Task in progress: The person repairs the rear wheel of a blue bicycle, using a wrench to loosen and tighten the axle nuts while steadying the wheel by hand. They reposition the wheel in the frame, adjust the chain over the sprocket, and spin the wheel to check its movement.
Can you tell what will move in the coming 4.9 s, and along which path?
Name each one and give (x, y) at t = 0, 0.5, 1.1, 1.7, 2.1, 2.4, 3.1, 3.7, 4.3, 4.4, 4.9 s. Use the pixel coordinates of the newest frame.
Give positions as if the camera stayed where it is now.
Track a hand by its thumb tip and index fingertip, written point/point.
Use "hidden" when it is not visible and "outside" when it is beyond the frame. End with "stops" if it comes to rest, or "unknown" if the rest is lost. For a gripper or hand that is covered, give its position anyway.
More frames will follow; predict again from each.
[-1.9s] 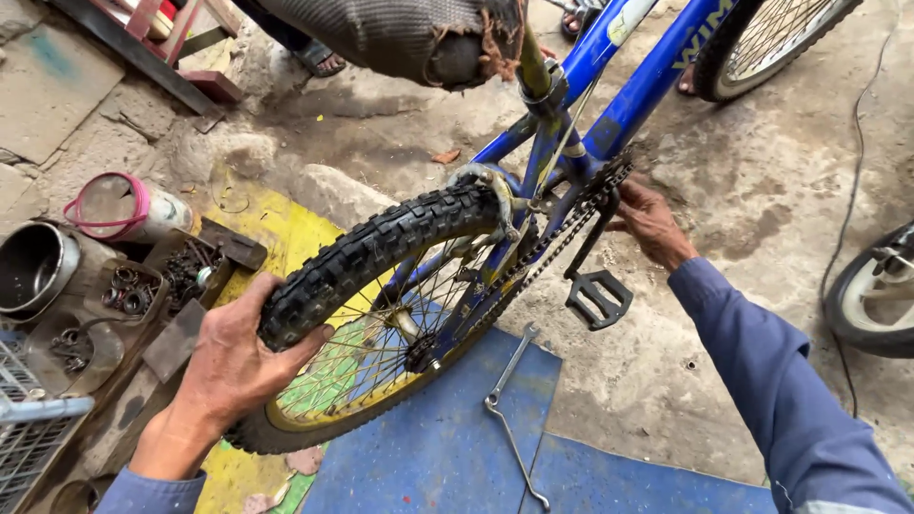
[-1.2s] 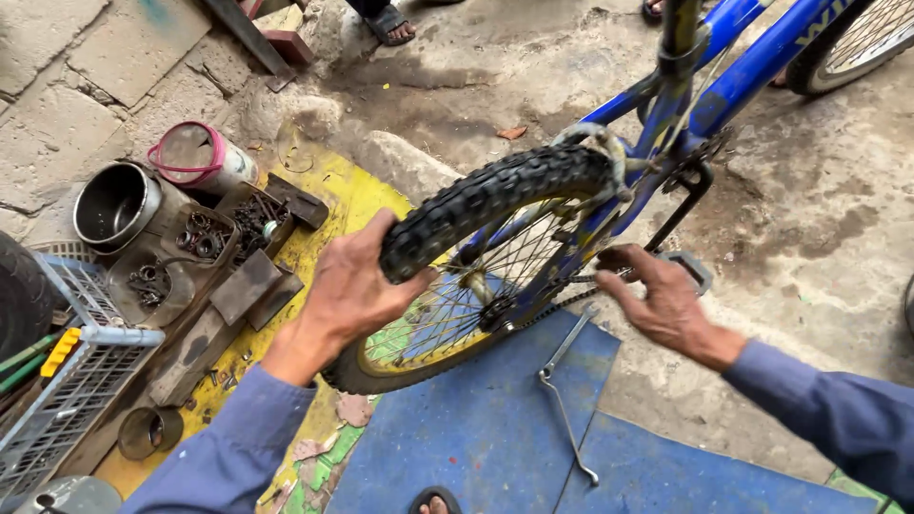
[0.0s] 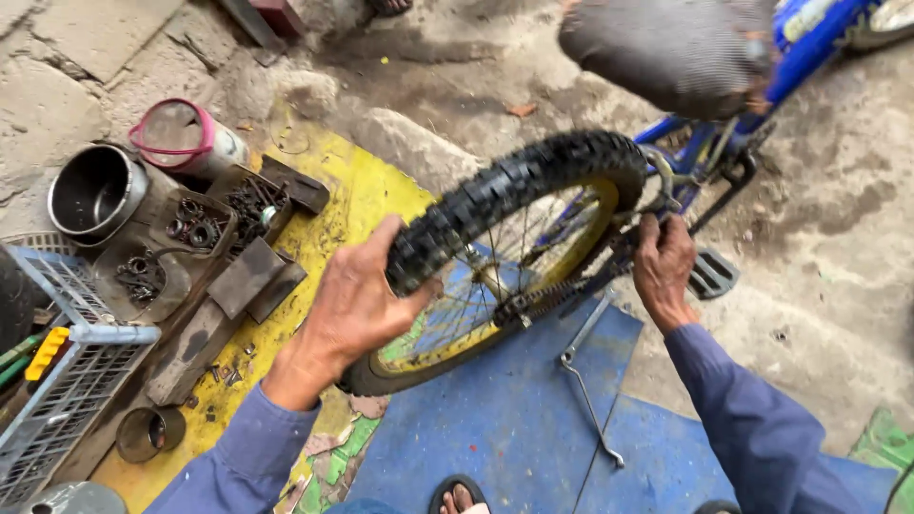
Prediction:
yellow-rimmed rear bicycle wheel with knobby tire: (488, 266) (513, 252) (507, 258) (505, 257) (506, 258) (504, 256) (514, 267) (514, 259) (525, 250) (525, 250) (543, 270)
dark bicycle chain: (607, 271) (627, 252) (617, 262) (617, 262) (617, 262) (617, 262) (610, 268) (599, 266) (590, 260) (586, 265) (599, 258)
left hand: (437, 280)/(407, 239) (470, 244)/(443, 201) (472, 245)/(446, 200) (473, 245)/(450, 202) (473, 242)/(447, 201) (476, 244)/(450, 201) (473, 245)/(448, 203) (473, 243)/(440, 205) (602, 178)/(572, 25) (605, 168)/(566, 16) (632, 164)/(586, 36)
right hand: (650, 219)/(650, 228) (566, 300)/(580, 282) (540, 309)/(546, 304) (549, 305)/(545, 299) (543, 308)/(543, 290) (544, 316)/(557, 296) (663, 276)/(687, 260) (678, 248)/(701, 220) (664, 237)/(663, 222) (667, 236)/(666, 221) (686, 221)/(689, 218)

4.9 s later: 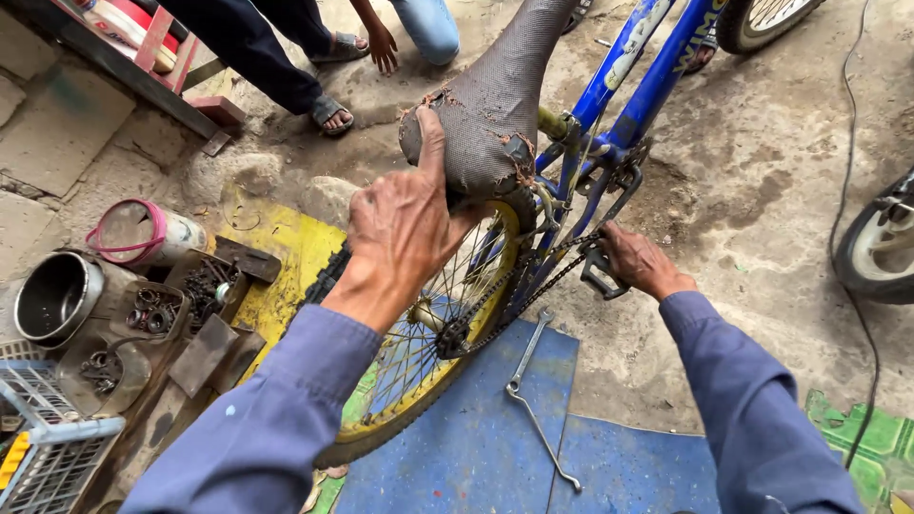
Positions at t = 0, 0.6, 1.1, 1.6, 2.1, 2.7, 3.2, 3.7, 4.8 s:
yellow-rimmed rear bicycle wheel with knobby tire: (420, 314) (416, 310) (412, 314) (411, 311) (408, 313) (404, 311) stops
dark bicycle chain: (528, 286) (527, 282) (524, 293) (526, 288) (517, 298) (520, 328) (523, 300) (512, 310) (511, 304)
left hand: (487, 206)/(413, 109) (412, 177)/(384, 105) (392, 162)/(375, 101) (389, 154)/(374, 91) (397, 158)/(378, 96) (391, 156)/(379, 102) (394, 155)/(376, 98) (392, 159)/(374, 99) (389, 161)/(374, 94)
right hand: (599, 238)/(603, 235) (599, 236)/(600, 240) (620, 260)/(620, 251) (631, 274)/(612, 247) (538, 332)/(528, 302) (559, 374)/(555, 358) (636, 252)/(623, 242) (609, 240)/(588, 246) (597, 302)/(591, 271)

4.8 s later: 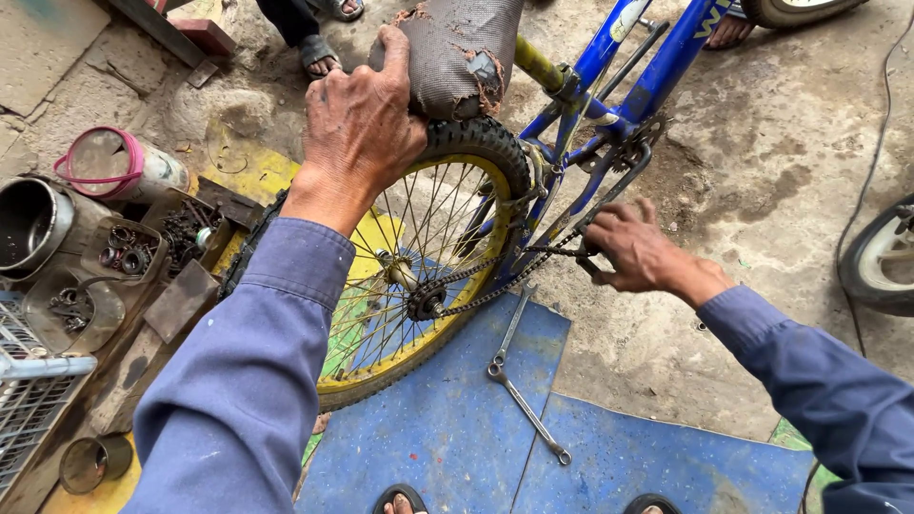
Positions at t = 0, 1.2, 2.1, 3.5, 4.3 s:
yellow-rimmed rear bicycle wheel with knobby tire: (397, 267) (402, 267) (397, 269) (414, 256) (405, 262)
blue bicycle with worn saddle: (608, 120) (610, 115) (596, 127) (583, 127) (581, 113)
dark bicycle chain: (507, 276) (525, 256) (529, 285) (528, 267) (536, 278)
left hand: (396, 108)/(384, 25) (394, 101)/(380, 27) (403, 88)/(394, 29) (410, 72)/(407, 16) (416, 84)/(410, 10)
right hand: (596, 282)/(594, 249) (621, 232)/(622, 230) (609, 281)/(611, 274) (451, 314)/(435, 306) (540, 85)/(588, 19)

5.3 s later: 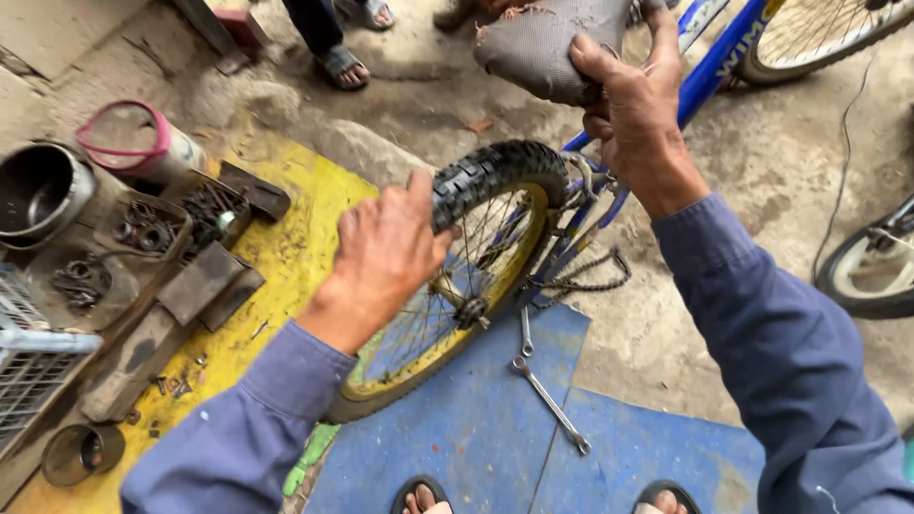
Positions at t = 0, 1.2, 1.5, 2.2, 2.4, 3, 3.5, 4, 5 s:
yellow-rimmed rear bicycle wheel with knobby tire: (450, 283) (465, 299) (483, 293) (465, 302) (470, 301) (478, 300) (470, 299) (476, 310) (497, 319)
blue bicycle with worn saddle: (617, 150) (672, 141) (677, 136) (667, 134) (673, 131) (682, 120) (681, 121) (701, 122) (713, 137)
dark bicycle chain: (591, 276) (606, 291) (611, 288) (587, 295) (588, 288) (589, 282) (591, 281) (594, 297) (611, 311)
left hand: (448, 238)/(417, 181) (445, 272)/(411, 243) (472, 262)/(445, 219) (446, 289)/(411, 250) (457, 288)/(421, 242) (467, 296)/(437, 251) (457, 303)/(426, 256) (443, 320)/(410, 263) (436, 337)/(417, 271)
right hand: (582, 50)/outside outside (695, 2)/outside outside (689, 53)/(720, 3) (615, 164)/(650, 58) (626, 164)/(636, 108) (655, 160)/(649, 107) (673, 163)/(663, 112)

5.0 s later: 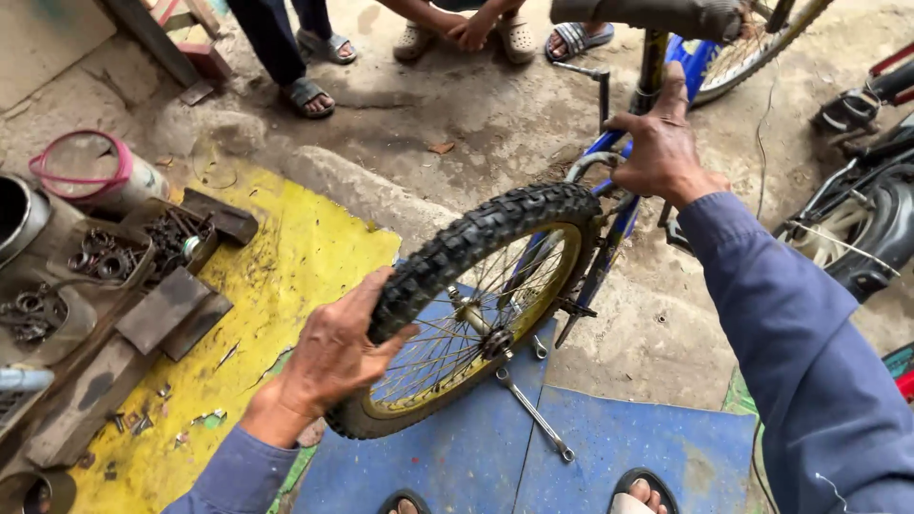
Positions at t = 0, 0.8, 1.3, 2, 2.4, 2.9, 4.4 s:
yellow-rimmed rear bicycle wheel with knobby tire: (470, 310) (462, 316) (447, 276) (491, 261) (493, 256) (494, 255) (478, 260)
blue bicycle with worn saddle: (651, 143) (630, 145) (606, 166) (639, 174) (647, 163) stops
dark bicycle chain: (577, 307) (561, 304) (559, 292) (581, 286) stops
left hand: (412, 332)/(391, 268) (411, 333)/(393, 271) (425, 279)/(410, 217) (409, 322)/(380, 269) (401, 325)/(380, 292) (409, 318)/(389, 279) (395, 317)/(369, 290)
right hand: (620, 167)/(607, 123) (595, 170)/(589, 124) (577, 183)/(587, 143) (613, 194)/(607, 143) (606, 198)/(609, 152) (614, 195)/(611, 144) (508, 313)/(512, 314)

